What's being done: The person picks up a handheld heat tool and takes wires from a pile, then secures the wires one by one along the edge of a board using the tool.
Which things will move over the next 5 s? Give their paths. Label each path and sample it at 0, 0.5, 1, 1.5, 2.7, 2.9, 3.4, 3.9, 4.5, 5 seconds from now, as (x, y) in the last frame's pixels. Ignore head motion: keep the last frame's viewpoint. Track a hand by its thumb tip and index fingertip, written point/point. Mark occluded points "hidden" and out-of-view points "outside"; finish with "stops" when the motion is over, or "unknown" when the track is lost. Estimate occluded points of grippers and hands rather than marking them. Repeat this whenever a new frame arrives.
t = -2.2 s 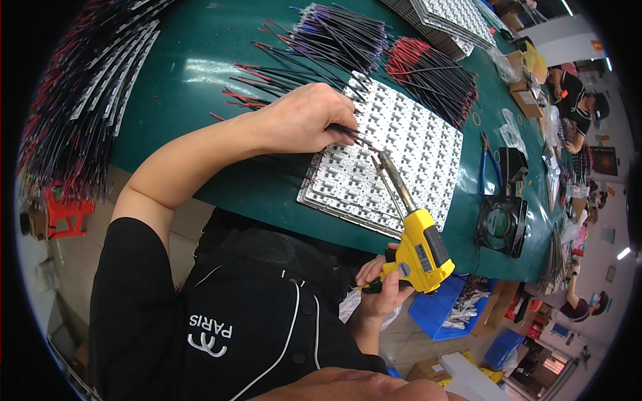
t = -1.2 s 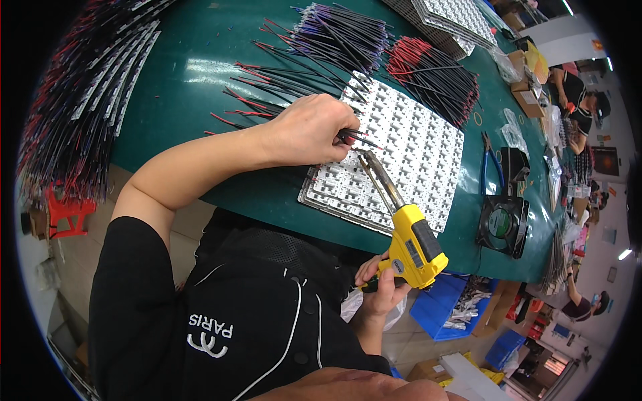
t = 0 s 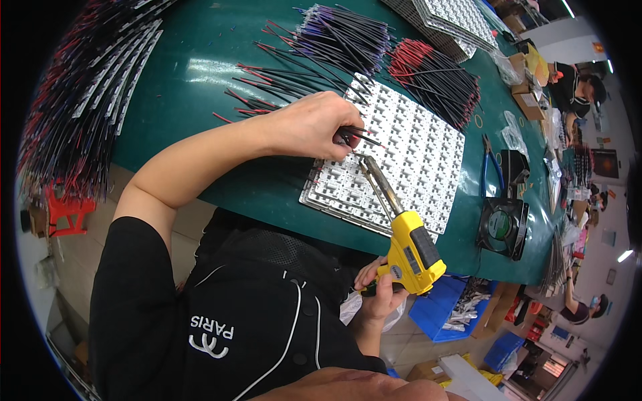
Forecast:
yellow soldering gun: (418, 250) (422, 250) (428, 253) (426, 258) (414, 260) (415, 261) (411, 258) (406, 262) stops
black wire with red tip: (349, 132) (349, 131) (335, 136) stops
left hand: (341, 146)/(347, 138) (342, 148)/(346, 138) (352, 105)/(356, 93) (344, 156)/(344, 149) (339, 158)/(335, 147) (329, 159)/(335, 150) (335, 159)/(334, 151) (336, 160)/(334, 152) (338, 164)/(335, 153) (337, 161)/(340, 154)

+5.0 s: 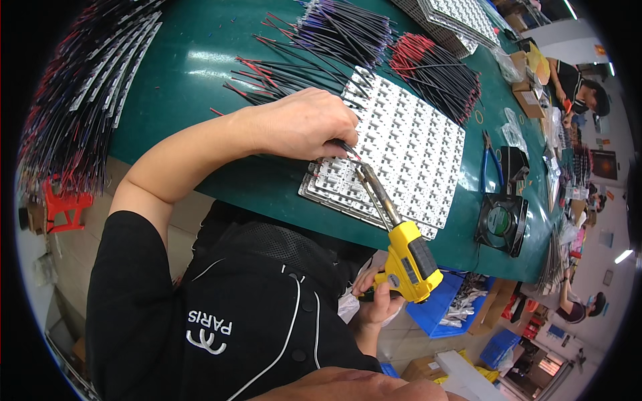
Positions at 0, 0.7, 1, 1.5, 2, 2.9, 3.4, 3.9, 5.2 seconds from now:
yellow soldering gun: (408, 258) (416, 262) (419, 264) (424, 263) (409, 263) (403, 263) (418, 266) stops
black wire with red tip: (344, 146) (345, 152) (319, 118) hidden hidden hidden hidden hidden hidden
black wire with red tip: hidden hidden hidden (341, 157) (337, 154) (340, 159) (339, 165) (340, 164) (336, 169)
left hand: (337, 153)/(341, 146) (335, 158)/(335, 148) (347, 46)/(350, 43) (338, 165)/(341, 156) (334, 164)/(336, 154) (336, 166)/(337, 155) (330, 169)/(333, 160) (330, 167)/(336, 163) (328, 163)/(332, 161)
right hand: (384, 284)/(383, 265) (388, 286)/(391, 260) (392, 288)/(394, 261) (398, 286)/(398, 258) (384, 287)/(383, 263) (378, 289)/(376, 272) (391, 292)/(393, 266) (385, 291)/(384, 272) (388, 292)/(387, 263)

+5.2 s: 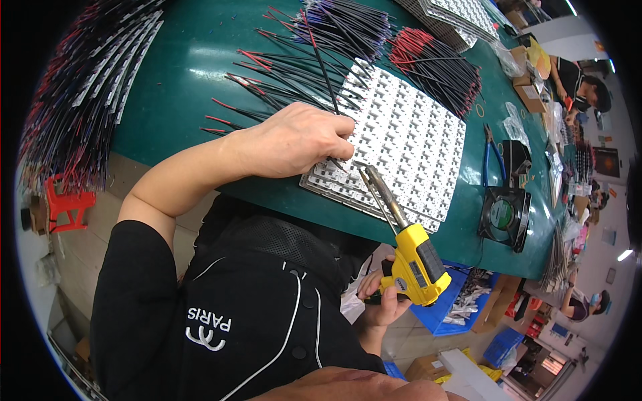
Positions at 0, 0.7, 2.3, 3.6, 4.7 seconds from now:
yellow soldering gun: (416, 261) (421, 261) (398, 270) (405, 274) (407, 277)
black wire with red tip: (336, 160) (323, 148) hidden hidden hidden
left hand: (328, 154)/(332, 152) (335, 124)/(338, 115) (328, 172)/(330, 165) (328, 178)/(332, 171) (328, 182)/(333, 172)
right hand: (390, 285)/(389, 256) (394, 285)/(395, 257) (367, 296)/(385, 267) (381, 300)/(380, 282) (383, 301)/(381, 281)

